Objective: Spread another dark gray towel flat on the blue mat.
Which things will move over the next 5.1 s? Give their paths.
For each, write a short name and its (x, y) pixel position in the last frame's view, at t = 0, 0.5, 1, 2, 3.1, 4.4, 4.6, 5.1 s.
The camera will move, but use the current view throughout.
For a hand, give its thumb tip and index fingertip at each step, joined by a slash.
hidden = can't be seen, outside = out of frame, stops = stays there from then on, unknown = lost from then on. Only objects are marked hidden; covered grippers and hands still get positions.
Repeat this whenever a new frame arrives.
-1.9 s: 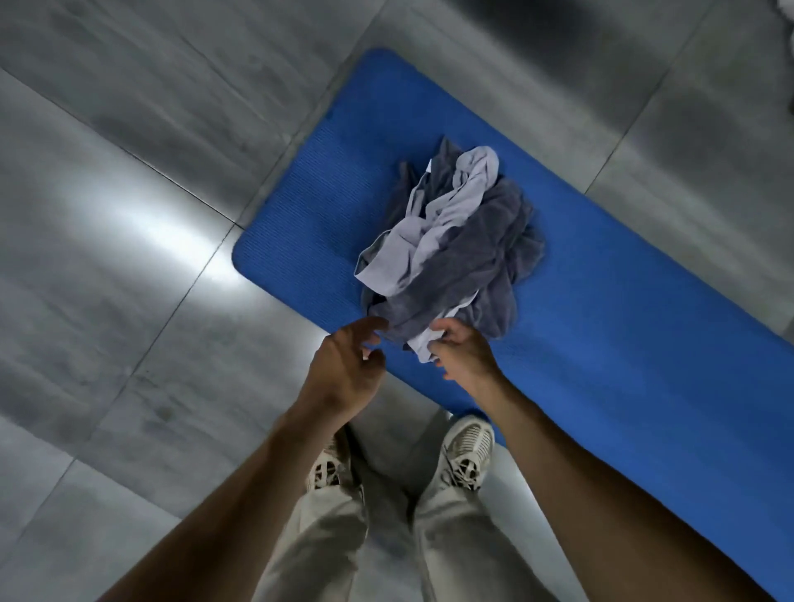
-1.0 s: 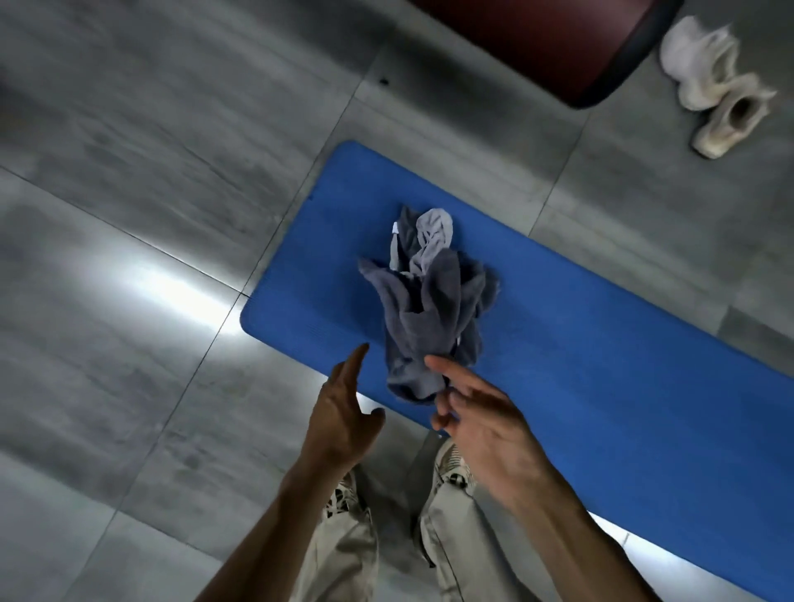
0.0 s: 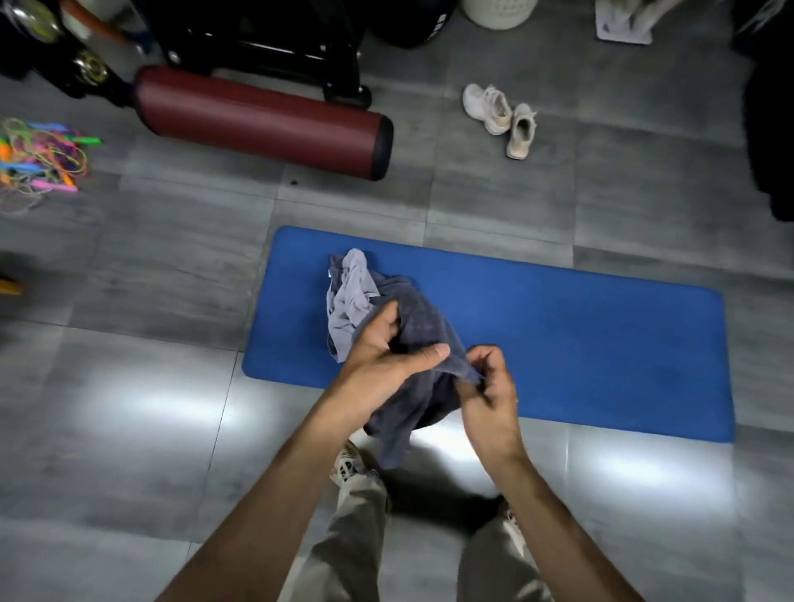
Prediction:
dark gray towel with white logo: (418, 354) (719, 422) outside outside outside (687, 407) (664, 367) (631, 312)
left hand: (444, 352)/(430, 317) (606, 420)/(615, 385) (611, 436)/(617, 421) outside/(793, 417) outside (565, 384)/(577, 386) (565, 330)/(575, 327) (534, 324)/(528, 321)
right hand: (457, 376)/(459, 365) outside outside outside outside (763, 399)/(769, 411) (764, 336)/(762, 341) (711, 340)/(708, 340)

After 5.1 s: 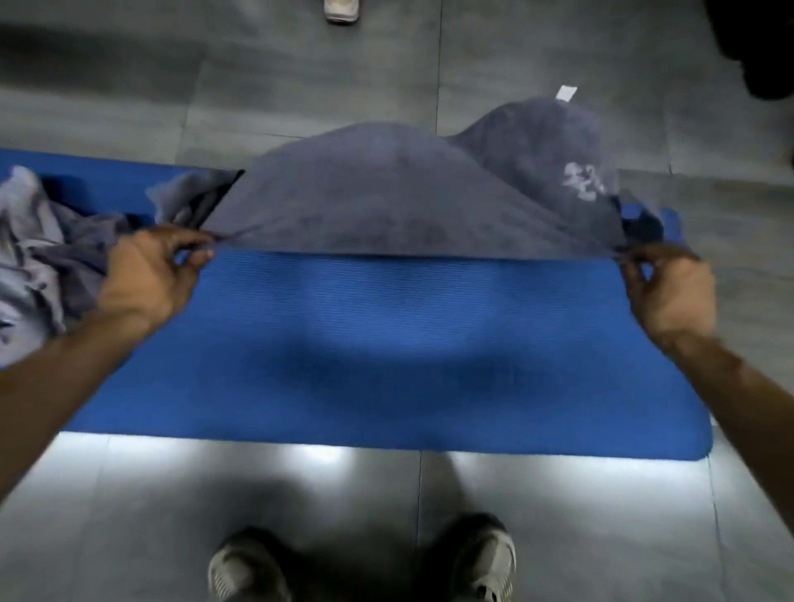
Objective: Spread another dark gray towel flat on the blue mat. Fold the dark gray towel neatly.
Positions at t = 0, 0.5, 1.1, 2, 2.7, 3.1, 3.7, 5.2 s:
dark gray towel with white logo: (416, 192) (401, 290) (409, 335) (434, 331) (432, 317) (432, 317) (369, 345) (311, 346)
left hand: (209, 249)/(212, 245) (278, 363)/(281, 357) (325, 419)/(328, 397) (408, 374)/(417, 328) (411, 379)/(425, 322) (407, 383)/(423, 326) (224, 358)/(209, 373) (168, 401)/(152, 398)
right hand: (631, 258)/(629, 262) (536, 374)/(534, 374) (540, 399)/(546, 391) (589, 411)/(598, 411) (543, 273)/(555, 255) (561, 377)/(576, 365) (271, 272)/(262, 265) (221, 241)/(202, 233)

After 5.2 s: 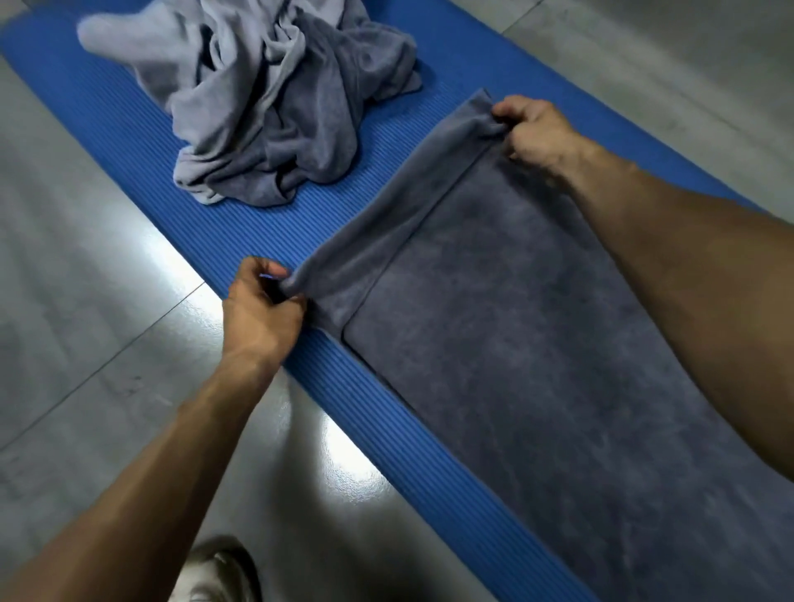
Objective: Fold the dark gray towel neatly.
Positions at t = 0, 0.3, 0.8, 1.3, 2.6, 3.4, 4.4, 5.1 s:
dark gray towel with white logo: (558, 385) (552, 385) (556, 381) (559, 399) outside outside (764, 551) (706, 517)
left hand: (299, 297)/(287, 277) (355, 338)/(339, 292) (346, 342)/(359, 281) (333, 290)/(318, 260) outside/(685, 582) (652, 566)/(653, 514) (522, 496)/(537, 471) (450, 464)/(491, 452)
right hand: (510, 144)/(490, 121) (477, 147)/(475, 144) (474, 125)/(473, 123) (469, 165)/(478, 146) (742, 324)/(744, 290) outside (704, 259)/(704, 248) (645, 241)/(650, 222)

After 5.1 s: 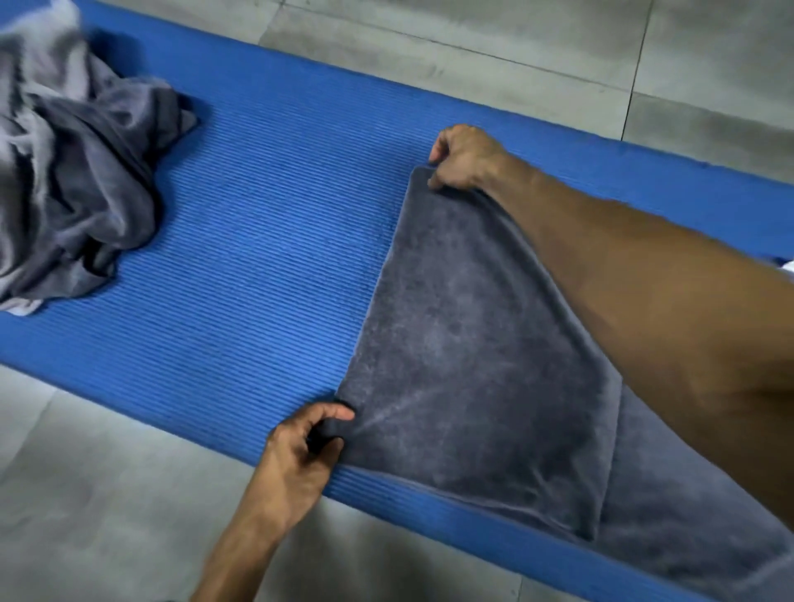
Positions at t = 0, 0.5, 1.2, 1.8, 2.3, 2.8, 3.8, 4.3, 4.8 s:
dark gray towel with white logo: (552, 385) (493, 370) (512, 364) (521, 377) (554, 386) (567, 379) stops
left hand: (338, 443)/(358, 418) (282, 433)/(297, 415) (497, 497)/(482, 454) (499, 522)/(485, 505) outside outside (430, 462)/(403, 449) (406, 440)/(386, 407) (503, 258)/(495, 218)
right hand: (432, 182)/(431, 165) (368, 134)/(366, 122) (709, 559)/(714, 517) (518, 223)/(514, 195) (703, 281)/(685, 253) outside (676, 470)/(688, 422) (670, 453)/(698, 417) (667, 449)/(694, 413)

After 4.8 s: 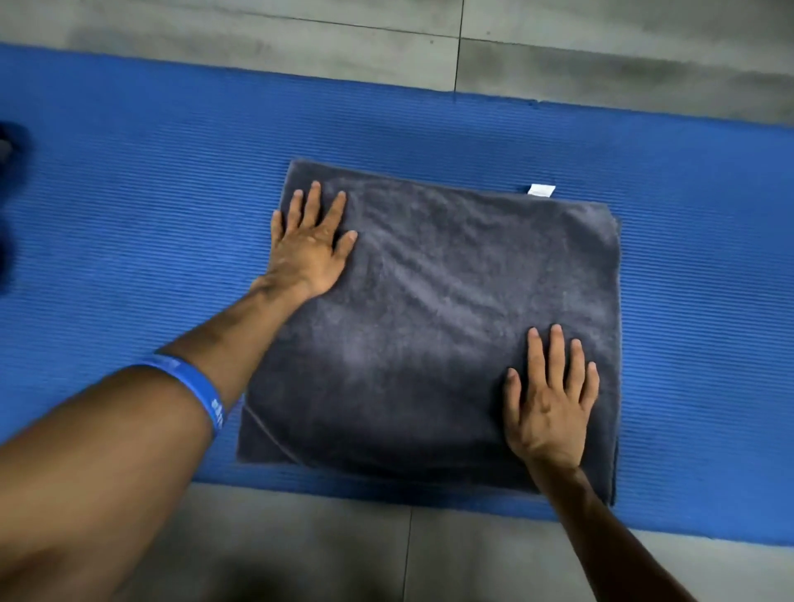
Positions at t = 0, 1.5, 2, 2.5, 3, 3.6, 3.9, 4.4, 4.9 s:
dark gray towel with white logo: (437, 329) (434, 350) (439, 356) (443, 321) (432, 378) (431, 403) (429, 414) (428, 377) (430, 367)
left hand: (350, 232)/(339, 194) (235, 472)/(222, 461) (203, 413)/(226, 419) (281, 437)/(309, 383) (261, 464)/(293, 455) (268, 403)/(272, 401) (242, 409)/(254, 405) (243, 301)/(252, 303) (274, 375)/(248, 345)
right hand: (514, 372)/(538, 336) (594, 514)/(609, 505) (658, 444)/(649, 435) (584, 473)/(572, 419) (603, 508)/(589, 469) (583, 438)/(585, 429) (618, 464)/(619, 458) (605, 321)/(607, 327) (534, 384)/(535, 356)

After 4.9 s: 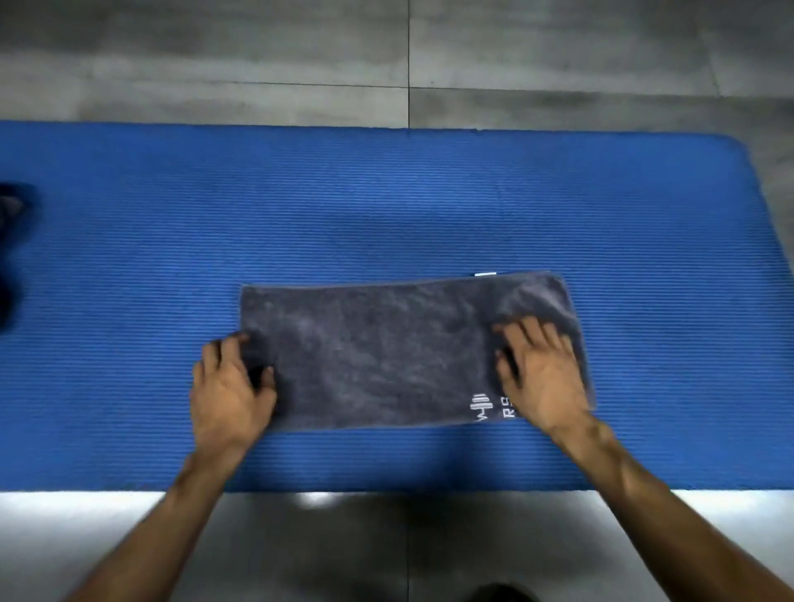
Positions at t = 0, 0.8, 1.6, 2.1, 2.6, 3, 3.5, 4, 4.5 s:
dark gray towel with white logo: (409, 354) (464, 340) (498, 348) (498, 345) (511, 403) (470, 368) (479, 368) (468, 354) (469, 359)
left hand: (267, 375)/(241, 349) (435, 404)/(429, 364) (392, 442)/(399, 418) (419, 443)/(448, 397) (408, 375)/(423, 369) (409, 395)/(409, 370) (329, 362)/(323, 326) (368, 356)/(371, 324) (423, 362)/(399, 327)
right hand: (501, 355)/(501, 334) (478, 313)/(479, 274) (446, 444)/(453, 387) (567, 410)/(564, 378) (617, 365)/(600, 330) (479, 353)/(478, 321) (446, 326)/(441, 298) (497, 331)/(492, 289) (455, 322)/(450, 267)

